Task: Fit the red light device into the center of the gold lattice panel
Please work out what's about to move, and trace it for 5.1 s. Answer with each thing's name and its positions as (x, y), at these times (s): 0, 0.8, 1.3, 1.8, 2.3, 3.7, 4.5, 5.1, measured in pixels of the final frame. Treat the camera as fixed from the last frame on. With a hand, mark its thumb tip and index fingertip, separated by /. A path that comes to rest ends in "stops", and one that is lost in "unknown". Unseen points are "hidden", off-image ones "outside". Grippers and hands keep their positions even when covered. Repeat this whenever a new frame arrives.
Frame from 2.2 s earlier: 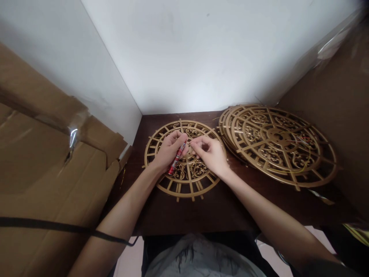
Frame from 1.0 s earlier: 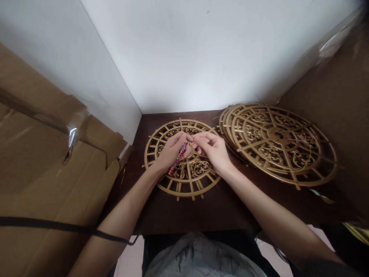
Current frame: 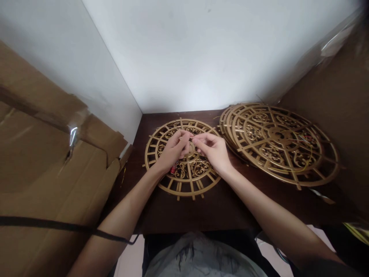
left hand: (190, 135)/(193, 139) (191, 137)/(189, 139) (191, 136)/(188, 139) (192, 137)/(189, 140) (186, 134)/(183, 137) (195, 140)/(191, 138) stops

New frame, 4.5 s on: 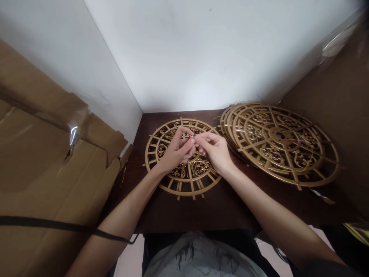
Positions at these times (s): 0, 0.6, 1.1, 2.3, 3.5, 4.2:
left hand: (196, 140)/(194, 138) (195, 140)/(192, 138) (183, 131)/(180, 132) (179, 131)/(176, 136) (178, 130)/(175, 138) (182, 130)/(178, 131)
right hand: (195, 139)/(195, 140) (197, 137)/(196, 138) (187, 149)/(185, 154) (180, 165)/(185, 170) (180, 163)/(187, 169) (182, 164)/(175, 162)

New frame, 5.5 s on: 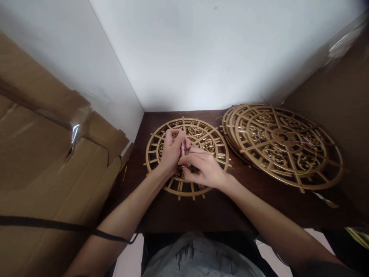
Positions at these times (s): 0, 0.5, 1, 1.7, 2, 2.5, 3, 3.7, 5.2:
red cylindrical battery stick: (183, 152) (182, 152) (183, 152) (183, 153) (183, 153) (183, 153) (181, 153) (175, 149) (181, 153)
right hand: (188, 165)/(180, 167) (187, 167)/(181, 168) (189, 167)/(183, 168) (187, 168)/(181, 167) (187, 168)/(181, 168) (188, 168)/(181, 168) (186, 168)/(178, 164) (201, 148)/(193, 151) (188, 157)/(185, 157)

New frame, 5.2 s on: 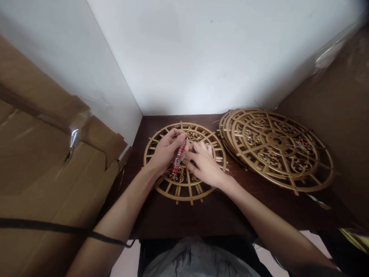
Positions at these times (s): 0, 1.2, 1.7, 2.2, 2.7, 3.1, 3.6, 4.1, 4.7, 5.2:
red cylindrical battery stick: (179, 157) (175, 151) (171, 148) (166, 145) (168, 146) (178, 150) (181, 153) stops
left hand: (186, 135)/(185, 137) (176, 134)/(176, 134) (169, 130)/(170, 130) (162, 126)/(162, 127) (164, 126)/(162, 127) (180, 130)/(181, 130) (183, 136)/(184, 135) (188, 137)/(186, 137) (191, 143)/(186, 135) (191, 141)/(185, 135)
right hand: (186, 160)/(183, 160) (191, 154)/(191, 157) (197, 142)/(196, 145) (191, 152)/(188, 156) (188, 157)/(186, 160) (185, 161)/(184, 163) (188, 161)/(188, 163) (193, 145)/(193, 149) (193, 147)/(193, 151) (193, 148)/(192, 151)

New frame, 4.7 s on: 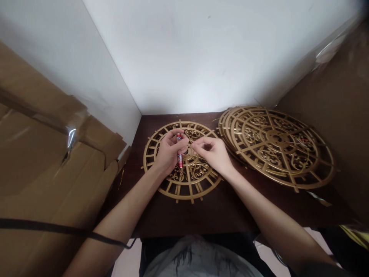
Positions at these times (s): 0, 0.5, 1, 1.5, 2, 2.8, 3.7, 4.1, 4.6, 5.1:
red cylindrical battery stick: (179, 152) (180, 151) (181, 152) (180, 152) (180, 151) (181, 153) (183, 153) (183, 157) stops
left hand: (190, 141)/(184, 133) (190, 140)/(184, 134) (191, 143)/(186, 135) (190, 141)/(185, 134) (190, 140)/(185, 136) (183, 133)/(184, 132) (188, 138)/(189, 133) (191, 140)/(188, 138) (193, 142)/(192, 135) (194, 142)/(194, 136)
right hand: (192, 146)/(192, 149) (192, 147)/(191, 150) (191, 145)/(192, 147) (190, 144)/(192, 148) (191, 146)/(191, 148) (194, 142)/(194, 144) (196, 140)/(195, 143) (197, 139)/(196, 141) (196, 141)/(195, 142) (194, 141)/(194, 143)

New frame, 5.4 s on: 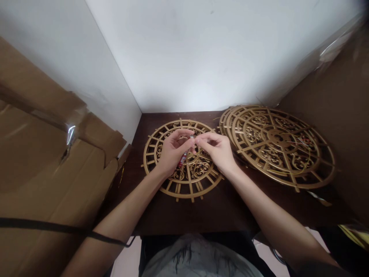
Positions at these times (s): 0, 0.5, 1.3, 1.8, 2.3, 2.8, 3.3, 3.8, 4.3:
red cylindrical battery stick: (183, 157) (183, 157) (182, 155) (178, 149) (178, 150) (178, 148) (175, 146) stops
left hand: (195, 141)/(194, 135) (195, 141)/(195, 137) (191, 138)/(190, 134) (181, 129)/(179, 127) (180, 130)/(178, 128) (178, 129)/(177, 128) (172, 128)/(171, 129) (170, 128)/(171, 129) (169, 129)/(170, 129)
right hand: (195, 140)/(195, 142) (195, 140)/(194, 142) (196, 141)/(196, 138) (199, 139)/(198, 135) (184, 154)/(183, 152) (184, 156)/(183, 159) (181, 163)/(182, 163) (182, 163)/(185, 165) (183, 161)/(188, 166)

